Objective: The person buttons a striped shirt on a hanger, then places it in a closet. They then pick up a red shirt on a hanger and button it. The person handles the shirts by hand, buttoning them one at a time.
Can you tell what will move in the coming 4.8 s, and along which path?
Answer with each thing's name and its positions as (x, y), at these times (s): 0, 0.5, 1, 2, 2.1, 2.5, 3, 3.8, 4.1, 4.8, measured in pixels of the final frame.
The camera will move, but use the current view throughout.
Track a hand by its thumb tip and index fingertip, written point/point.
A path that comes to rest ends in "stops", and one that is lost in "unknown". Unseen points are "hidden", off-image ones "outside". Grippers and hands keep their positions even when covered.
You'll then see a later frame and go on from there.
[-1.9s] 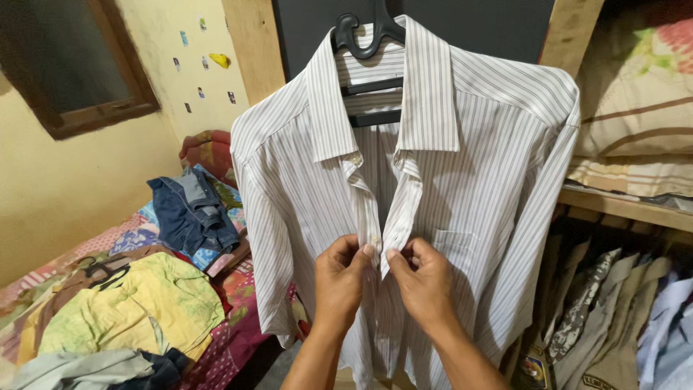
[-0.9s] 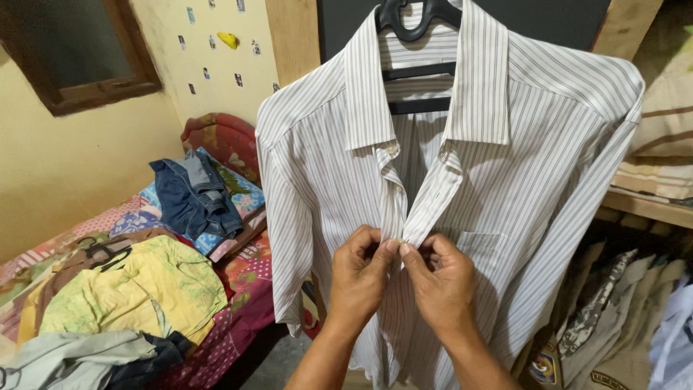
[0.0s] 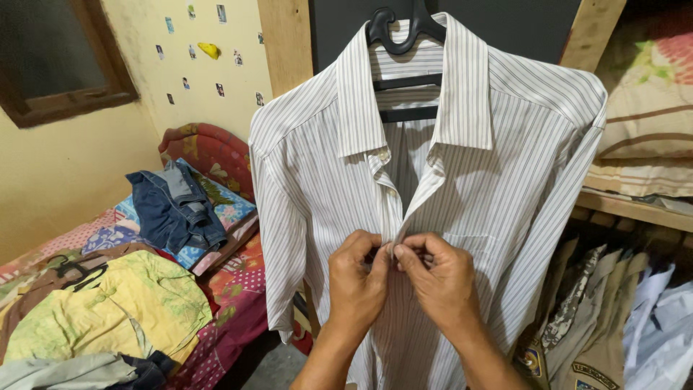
left hand: (390, 244)/(386, 246) (393, 233)/(389, 248) (392, 234)/(392, 248) (388, 230)/(374, 218) (382, 220)/(368, 206) (383, 192)/(357, 181) (381, 197)/(377, 191) (378, 192)/(372, 176) (383, 184)/(382, 183) (381, 193)/(363, 177)
right hand: (399, 247)/(400, 246) (400, 248)/(405, 242) (406, 247)/(406, 245) (395, 184)/(410, 191) (411, 185)/(420, 190) (418, 201)/(416, 204) (408, 201)/(407, 198) (389, 195)/(394, 194) (391, 198)/(391, 199) (390, 194)/(398, 199)

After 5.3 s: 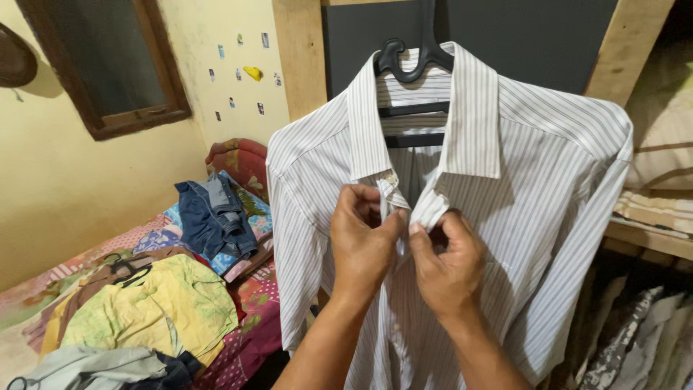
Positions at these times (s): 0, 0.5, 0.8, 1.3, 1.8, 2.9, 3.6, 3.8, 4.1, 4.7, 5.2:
left hand: (400, 211)/(379, 199) (398, 219)/(401, 205) (401, 214)/(403, 196) (405, 213)/(401, 199) (401, 213)/(400, 200) (404, 198)/(402, 191) (400, 202)/(397, 196) (397, 201)/(396, 197) (397, 200)/(395, 195) (403, 209)/(391, 193) (377, 192)/(386, 169)
right hand: (415, 225)/(421, 221) (418, 225)/(425, 228) (419, 224)/(421, 227) (414, 217)/(420, 222) (412, 218)/(413, 221) (412, 215)/(416, 212) (411, 209)/(413, 206) (405, 208)/(407, 203) (408, 212)/(409, 206) (414, 214)/(408, 207) (412, 195)/(439, 189)

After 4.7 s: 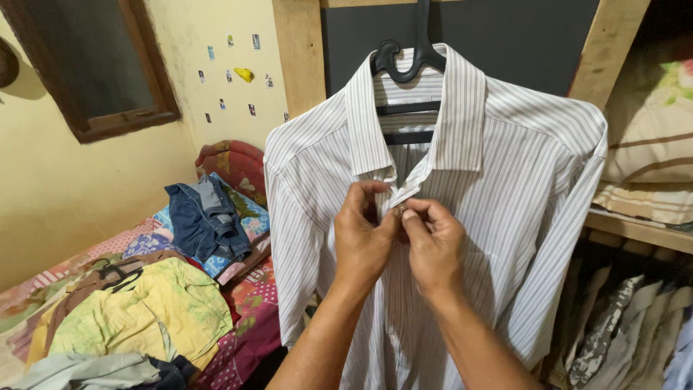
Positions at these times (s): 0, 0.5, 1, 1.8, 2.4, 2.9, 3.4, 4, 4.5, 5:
left hand: (396, 208)/(384, 192) (372, 192)/(380, 169) (406, 161)/(399, 155) (408, 146)/(404, 146) (410, 139)/(405, 132) (410, 157)/(407, 141) (403, 144)/(408, 141) (409, 150)/(406, 148) (407, 145)/(403, 148) (405, 209)/(431, 168)
right hand: (407, 213)/(401, 206) (405, 194)/(431, 189) (449, 182)/(444, 181) (423, 155)/(419, 165) (422, 152)/(413, 153) (418, 149)/(413, 142) (420, 150)/(415, 142) (422, 147)/(422, 142) (414, 160)/(419, 139) (428, 209)/(429, 183)

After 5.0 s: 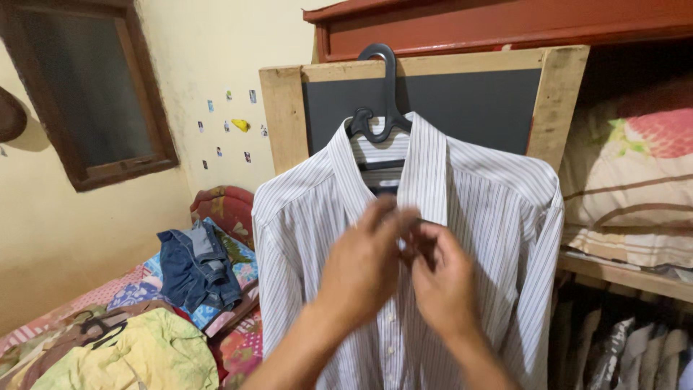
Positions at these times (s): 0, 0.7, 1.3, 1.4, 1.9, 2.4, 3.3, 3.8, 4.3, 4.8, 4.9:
white striped shirt on black hanger: (394, 273) (395, 277) (395, 277) (395, 277) (405, 261) (397, 248) (483, 298) (502, 324) (527, 359) (486, 332) (490, 341)
left hand: (387, 255)/(408, 217) (405, 355)/(394, 318) (383, 372)/(377, 340) (376, 358)/(370, 326) (383, 223)/(364, 179) (387, 208)/(364, 162) (281, 236)/(262, 193) (413, 331)/(422, 318) (513, 191)/(474, 201) (476, 145)/(436, 158) (487, 158)/(449, 164)
right hand: (411, 253)/(411, 228) (417, 368)/(411, 318) (390, 383)/(389, 341) (387, 374)/(394, 334) (431, 154)/(442, 114) (421, 120)/(437, 114) (544, 141)/(555, 134) (593, 150)/(602, 140) (636, 179)/(675, 133) (634, 324)/(630, 284) (655, 312)/outside

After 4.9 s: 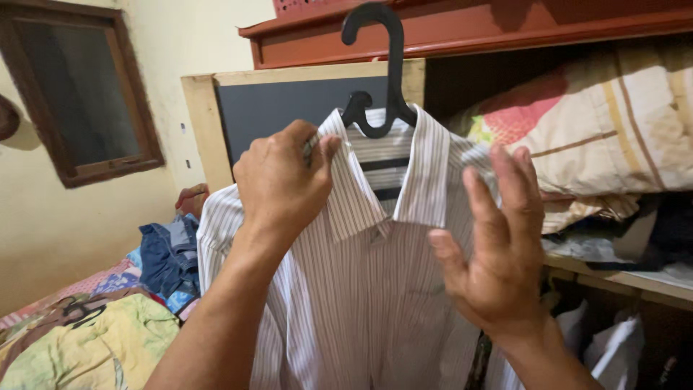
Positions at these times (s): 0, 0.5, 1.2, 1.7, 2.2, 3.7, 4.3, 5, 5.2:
white striped shirt on black hanger: (374, 284) (353, 283) (315, 296) (338, 282) (354, 275) (350, 285) (355, 296) (417, 319) (428, 321)
left hand: (333, 137)/(315, 143) (313, 136)/(296, 139) (261, 156)/(247, 158) (275, 140)/(260, 149) (291, 135)/(275, 145) (306, 157)/(291, 165) (326, 247)/(331, 218) (306, 268)/(283, 258) (257, 244)/(261, 235)
right hand: (441, 237)/(468, 189) (463, 232)/(483, 200) (494, 230)/(497, 209) (327, 327)/(342, 320) (315, 303)/(321, 281) (404, 274)/(403, 282) (402, 156)/(406, 138) (441, 185)/(449, 166) (460, 185)/(469, 162)

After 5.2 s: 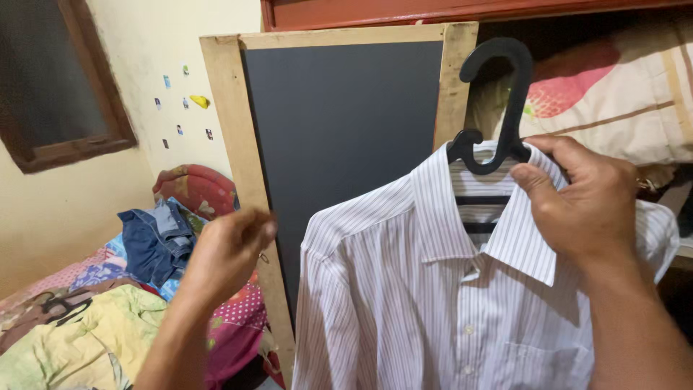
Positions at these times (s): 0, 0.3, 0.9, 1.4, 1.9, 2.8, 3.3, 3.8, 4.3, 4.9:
white striped shirt on black hanger: (466, 312) (456, 321) (432, 356) (400, 335) (421, 346) outside outside outside outside outside
left hand: (275, 235)/(276, 224) (289, 258)/(297, 239) (410, 203)/(399, 193) (386, 175)/(374, 169) (410, 193)/(398, 183) (513, 277)/(500, 262) (593, 308)/(570, 288) (641, 330)/(611, 304) (650, 337)/(618, 315) (654, 334)/(624, 301)
right hand: (514, 168)/(526, 141) (524, 178)/(533, 152) (499, 214)/(514, 199) (628, 335)/(617, 330) outside (611, 328)/(599, 319) outside/(680, 362) outside outside outside

